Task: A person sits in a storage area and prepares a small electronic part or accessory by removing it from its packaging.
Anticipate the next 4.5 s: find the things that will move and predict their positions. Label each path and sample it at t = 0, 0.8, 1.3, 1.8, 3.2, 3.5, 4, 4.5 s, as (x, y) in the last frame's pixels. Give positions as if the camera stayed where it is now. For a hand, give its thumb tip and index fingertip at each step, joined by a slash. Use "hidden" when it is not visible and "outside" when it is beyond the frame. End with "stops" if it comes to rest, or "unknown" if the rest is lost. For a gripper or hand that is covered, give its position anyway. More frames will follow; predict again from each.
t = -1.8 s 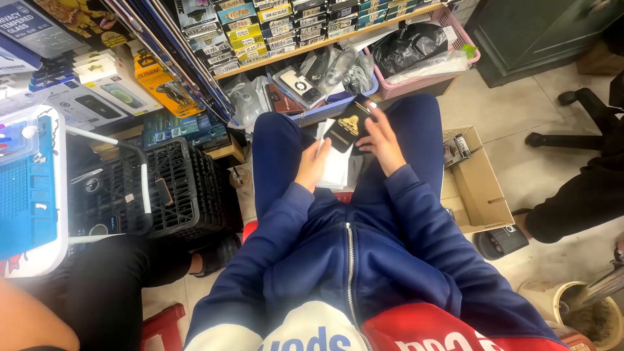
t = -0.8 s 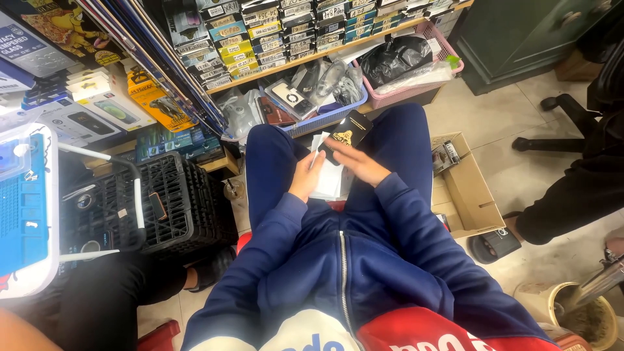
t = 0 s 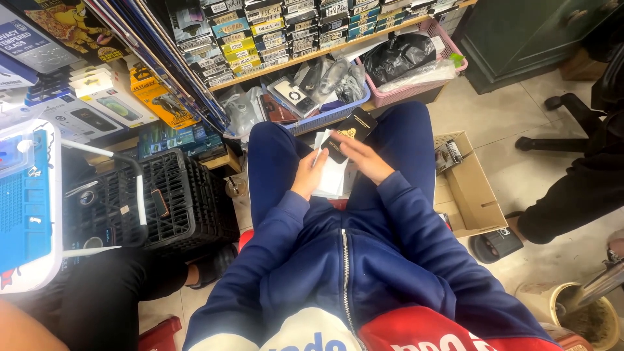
black screen protector with gold logo: (349, 134) (345, 135) (334, 126) (343, 138) (347, 134) (346, 135) (345, 135) (336, 128)
right hand: (340, 142)/(331, 131) (362, 128)/(369, 110) (334, 155)/(324, 156) (343, 141)/(342, 123) (331, 157)/(321, 146) (356, 132)/(365, 112) (360, 130)/(366, 111) (334, 154)/(325, 153)

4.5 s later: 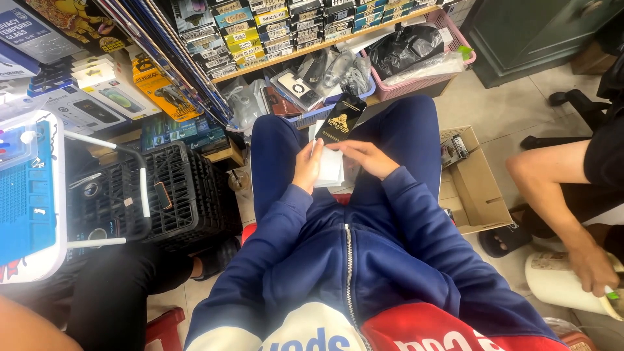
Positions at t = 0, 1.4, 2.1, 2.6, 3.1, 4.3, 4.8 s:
black screen protector with gold logo: (340, 121) (345, 124) (351, 128) (354, 129) (353, 130) (351, 139) (366, 119)
white protector sleeve: (329, 163) (331, 165) (333, 168) (335, 167) (335, 168) (338, 177) (338, 172)
stack of white protector sleeves: (332, 182) (335, 185) (338, 186) (341, 185) (342, 186) (329, 138) (331, 137)
left hand: (323, 138)/(328, 139) (328, 140)/(333, 140) (330, 143)/(336, 143) (332, 143)/(339, 146) (336, 143)/(340, 143) (340, 141)/(339, 145) (345, 149)/(343, 152)
right hand: (338, 147)/(329, 146) (335, 153)/(325, 143) (336, 148)/(328, 140) (343, 138)/(342, 122) (362, 124)/(373, 102) (357, 130)/(354, 133) (375, 118)/(374, 113)

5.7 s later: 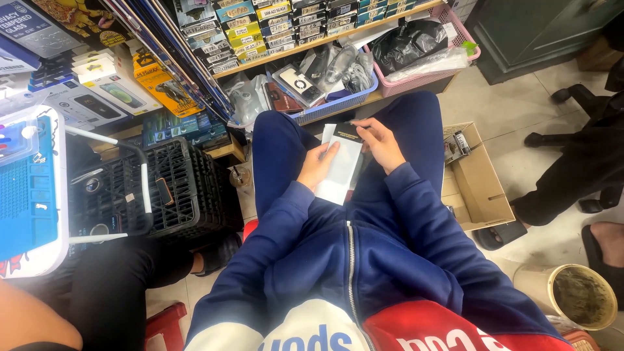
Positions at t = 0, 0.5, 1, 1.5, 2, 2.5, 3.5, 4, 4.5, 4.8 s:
white protector sleeve: (339, 170) (338, 168) (496, 111) (444, 216) (441, 215) hidden hidden hidden hidden hidden
stack of white protector sleeves: (329, 133) (337, 131) (334, 156) (337, 158) (336, 157) (334, 155) (342, 158) (345, 159) (342, 156) (337, 153)
black screen protector with gold logo: hidden hidden hidden hidden hidden hidden hidden hidden (370, 117) (386, 116)
left hand: (344, 141)/(343, 145) (338, 139)/(340, 144) (327, 141)/(343, 145) (334, 142)/(348, 147) (333, 141)/(347, 145) (328, 147)/(338, 138) (344, 146)/(344, 146) (349, 152)/(347, 154) (345, 147)/(341, 147) (340, 143)/(334, 144)
right hand: (358, 129)/(353, 125) (344, 145)/(344, 141) (522, 121)/(523, 122) (454, 215)/(459, 211) (451, 214)/(453, 209) (414, 106)/(409, 101) (364, 126)/(358, 136) (360, 126)/(363, 135) (365, 119)/(364, 125) (397, 105)/(388, 109)

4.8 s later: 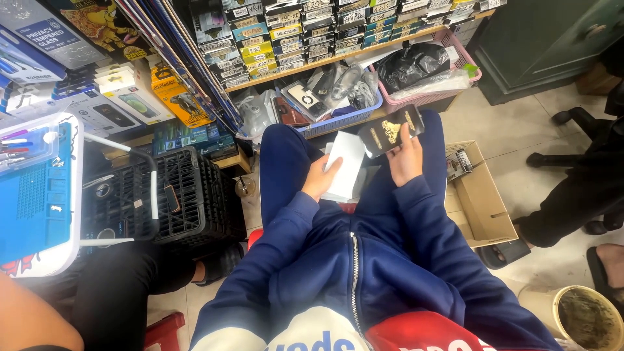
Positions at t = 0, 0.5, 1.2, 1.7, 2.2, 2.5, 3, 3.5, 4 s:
stack of white protector sleeves: (343, 166) (347, 180) (345, 180) (343, 180) (341, 180) (345, 182) (344, 180) stops
black screen protector with gold logo: (391, 132) (371, 141) (362, 141) (364, 136) (361, 135) (366, 146) (364, 138) (355, 132) (360, 137)
right hand: (403, 122)/(393, 125) (377, 132)/(405, 113) (377, 134)/(382, 116) (346, 156)/(339, 144) (341, 163)/(334, 150) (374, 133)/(383, 113) (357, 144)/(353, 133) (344, 164)/(336, 153) (364, 142)/(365, 126)

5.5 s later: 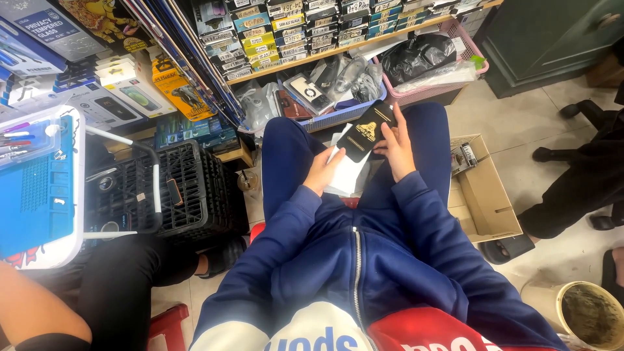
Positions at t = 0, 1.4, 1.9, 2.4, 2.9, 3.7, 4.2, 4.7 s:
black screen protector with gold logo: (367, 131) (371, 139) (369, 134) (366, 130) (360, 128) (353, 121) (367, 132) (368, 131)
left hand: (349, 150)/(350, 149) (354, 155)/(355, 153) (349, 152)/(351, 152) (345, 150)/(347, 149) (340, 148)/(341, 147) (337, 144)/(338, 144) (349, 150)/(349, 149) (346, 151)/(347, 149)
right hand: (386, 125)/(395, 107) (384, 126)/(396, 105) (363, 136)/(360, 119) (347, 153)/(339, 144) (350, 148)/(344, 135) (345, 157)/(337, 153) (385, 126)/(395, 108) (351, 146)/(343, 138)

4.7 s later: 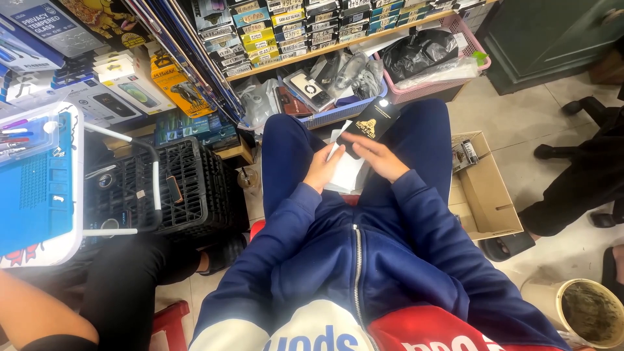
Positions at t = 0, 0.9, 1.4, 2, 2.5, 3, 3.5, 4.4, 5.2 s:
black screen protector with gold logo: (369, 128) (371, 134) (368, 130) (352, 117) (370, 132) (368, 129) (368, 129) (363, 126) (356, 119)
left hand: (347, 147)/(348, 145) (352, 150)/(353, 149) (347, 147)/(348, 145) (337, 140)/(337, 139) (352, 150)/(353, 148) (347, 146)/(349, 146) (346, 147)/(348, 145) (345, 145)/(345, 143) (340, 140)/(340, 139)
right hand: (352, 143)/(343, 135) (386, 121)/(396, 100) (368, 129)/(365, 114) (348, 153)/(339, 152) (385, 122)/(401, 101) (356, 138)/(351, 126) (346, 152)/(338, 140) (360, 134)/(355, 124) (366, 131)/(357, 125)

